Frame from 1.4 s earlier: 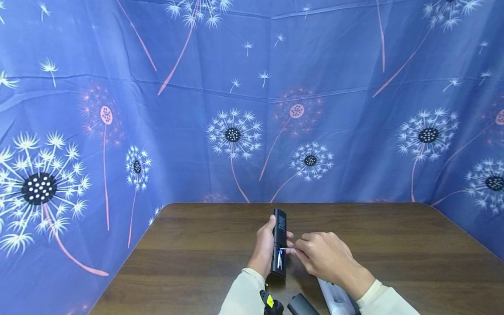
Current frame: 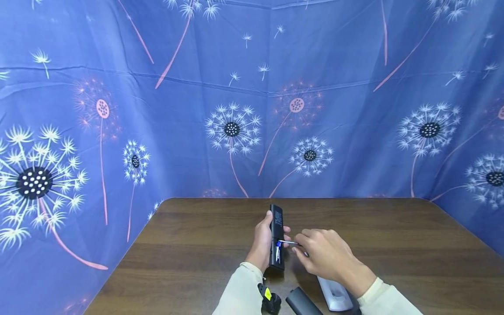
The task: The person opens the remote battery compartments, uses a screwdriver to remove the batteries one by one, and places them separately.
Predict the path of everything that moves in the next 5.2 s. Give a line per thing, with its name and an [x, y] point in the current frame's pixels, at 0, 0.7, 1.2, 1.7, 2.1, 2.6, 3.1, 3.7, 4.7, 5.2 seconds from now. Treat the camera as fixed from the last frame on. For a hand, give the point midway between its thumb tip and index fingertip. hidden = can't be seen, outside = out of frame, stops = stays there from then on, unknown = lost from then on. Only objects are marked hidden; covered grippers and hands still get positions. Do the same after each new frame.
yellow-handled screwdriver: [299, 245] [302, 247] [307, 248] [308, 247] [308, 247] [311, 249] [310, 251] [309, 252] [330, 243] [337, 241]
blue and white battery: [278, 251] [280, 251] [281, 251] [281, 251] [282, 251] [289, 259] [298, 258] stops
right hand: [303, 250] [307, 252] [309, 251] [310, 250] [310, 250] [313, 253] [312, 256] [311, 256] [330, 245] [337, 244]

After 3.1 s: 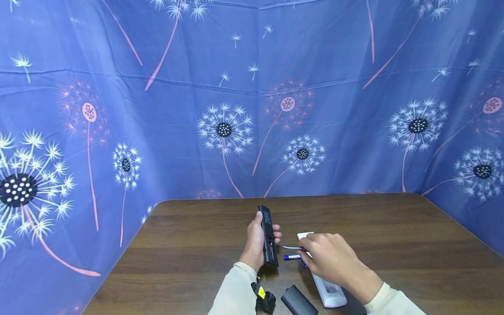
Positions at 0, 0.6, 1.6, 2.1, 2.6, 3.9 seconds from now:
yellow-handled screwdriver: [304, 249] [303, 250] [323, 240] [331, 238] [337, 238] [351, 243]
right hand: [306, 254] [305, 254] [323, 242] [330, 242] [337, 242] [352, 249]

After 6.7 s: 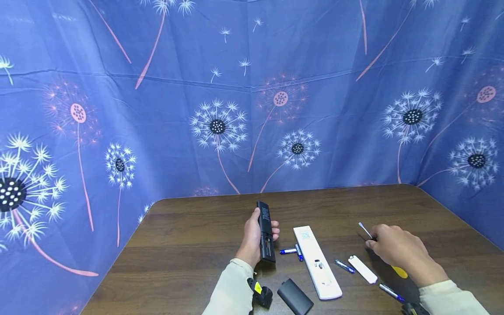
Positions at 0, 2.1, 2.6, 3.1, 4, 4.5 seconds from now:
black remote control: [266, 234] [264, 234] [265, 237] [264, 239] [263, 241] [268, 251]
yellow-handled screwdriver: [380, 249] [390, 266] stops
left hand: [266, 213] [259, 215] [270, 217] [270, 219] [265, 222] [270, 231]

